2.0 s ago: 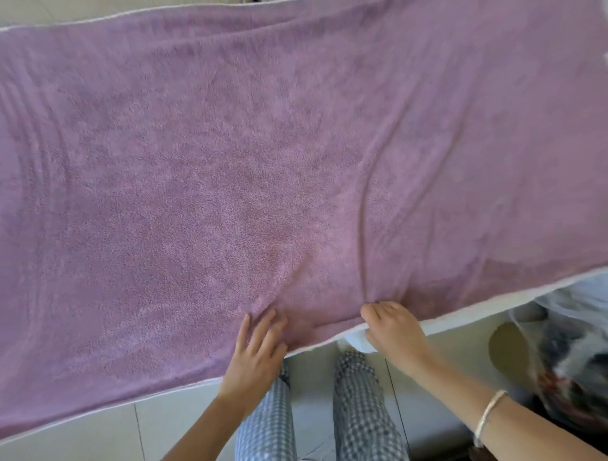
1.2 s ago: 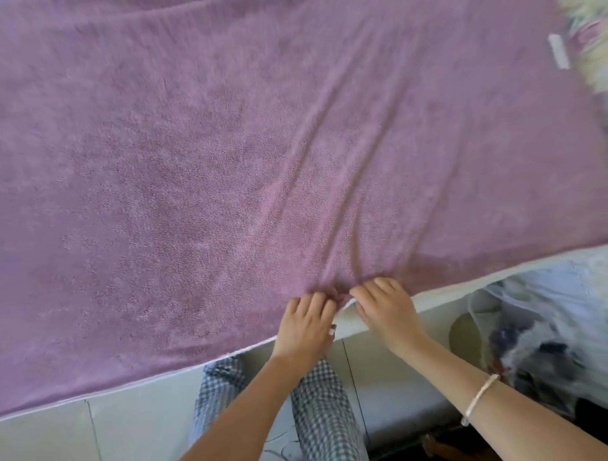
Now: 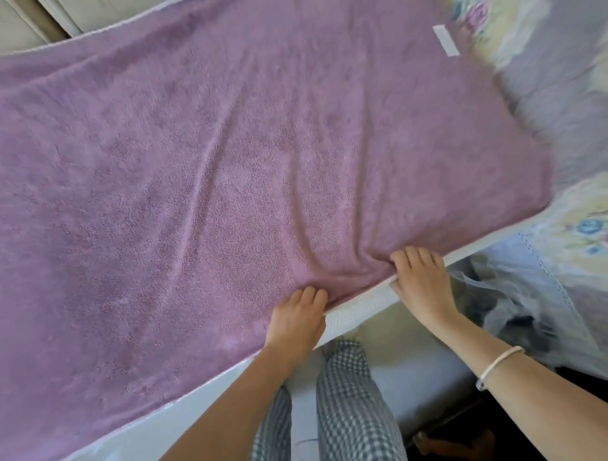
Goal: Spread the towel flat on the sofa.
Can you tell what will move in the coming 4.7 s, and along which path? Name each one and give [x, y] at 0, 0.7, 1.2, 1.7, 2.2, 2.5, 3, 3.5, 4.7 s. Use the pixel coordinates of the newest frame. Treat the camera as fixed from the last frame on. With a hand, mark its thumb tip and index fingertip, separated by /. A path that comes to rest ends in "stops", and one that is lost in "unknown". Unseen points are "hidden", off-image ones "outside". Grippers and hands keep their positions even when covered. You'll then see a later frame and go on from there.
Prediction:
purple towel: [147, 209] [215, 174] [261, 153] [328, 146] [365, 122] [332, 131] [238, 163] [140, 157] [115, 146]
left hand: [313, 343]/[314, 323] [373, 328]/[380, 311] [443, 281]/[439, 259] [474, 263]/[468, 239] [489, 247]/[496, 238] [496, 255]/[491, 248] [369, 183]/[367, 167] [182, 123]/[177, 106] [75, 24]/[66, 20]
right hand: [404, 295]/[401, 273] [464, 216]/[460, 225] [511, 192]/[507, 188] [539, 173]/[542, 162] [568, 163]/[596, 159] [572, 175]/[580, 173] [411, 134]/[405, 125] [248, 91]/[240, 83] [134, 3]/outside

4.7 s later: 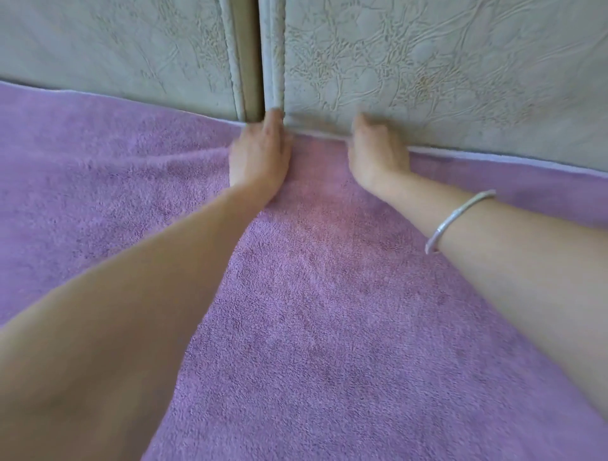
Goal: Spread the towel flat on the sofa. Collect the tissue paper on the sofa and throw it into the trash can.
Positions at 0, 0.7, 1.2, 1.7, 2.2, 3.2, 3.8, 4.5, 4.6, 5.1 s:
purple towel: [228, 285] [243, 294] [405, 262] stops
left hand: [284, 129]/[277, 116] [328, 238]/[313, 203] [423, 445]/[358, 307] unknown
right hand: [362, 137]/[362, 125] [388, 236]/[403, 194] [439, 363]/[461, 294] unknown

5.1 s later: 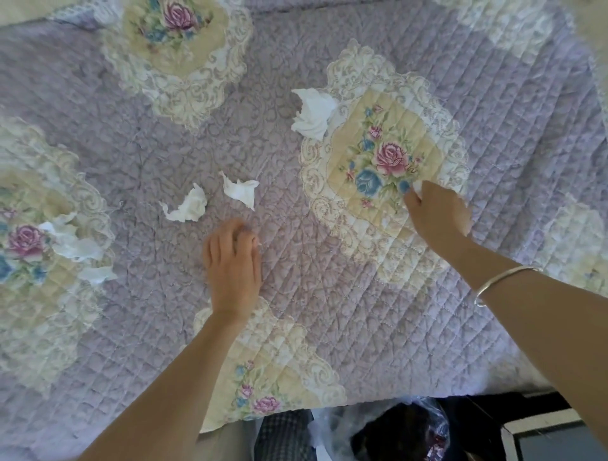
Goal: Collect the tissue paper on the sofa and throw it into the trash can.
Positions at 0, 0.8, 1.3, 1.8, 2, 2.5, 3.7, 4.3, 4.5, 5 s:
large white tissue piece: [313, 112] [230, 216] [250, 244] outside outside [377, 453] [375, 433] stops
pointed white tissue piece: [241, 191] [228, 186] [258, 215] outside outside [401, 437] hidden hidden hidden hidden
curved white tissue piece: [188, 206] [188, 196] [219, 230] hidden hidden hidden hidden hidden hidden hidden
long crumpled white tissue piece: [70, 240] [70, 240] [70, 240] [70, 240] [70, 240] [70, 240] [70, 240] [70, 240] [70, 240] [56, 244]
left hand: [251, 242]/[251, 244] [199, 209]/[202, 197] [210, 230]/[217, 232] [353, 411]/[349, 399] outside/[382, 441] [384, 418]/[386, 419] [334, 388]/[320, 361] outside outside outside
right hand: [412, 181]/[417, 207] [207, 190]/[229, 178] [241, 220]/[246, 218] [415, 458]/outside outside [388, 438]/[393, 426] [342, 379]/[343, 368] outside outside [64, 250]/[69, 243]

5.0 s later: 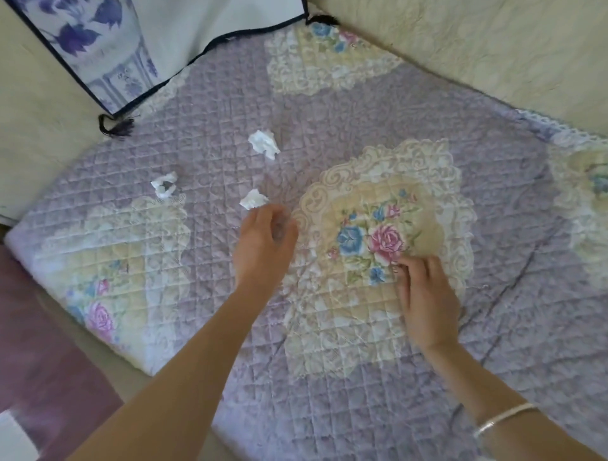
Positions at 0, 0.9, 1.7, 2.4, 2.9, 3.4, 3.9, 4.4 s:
thin white tissue scrap: [428, 331] [428, 331] [437, 338] [445, 345] hidden hidden hidden hidden
crumpled white tissue wad: [264, 144] [264, 144] [271, 167] [375, 303] [472, 429] outside outside outside
curled white tissue scrap: [164, 185] [158, 186] [209, 215] [316, 294] [453, 393] outside outside outside
left hand: [292, 219]/[282, 209] [187, 191]/[182, 187] [214, 200]/[210, 222] [325, 255]/[326, 288] [408, 321]/[403, 365] outside outside outside
right hand: [399, 273]/[402, 269] [280, 166]/[267, 129] [270, 169]/[273, 166] [424, 339]/[435, 335] [479, 387]/[477, 395] outside outside outside

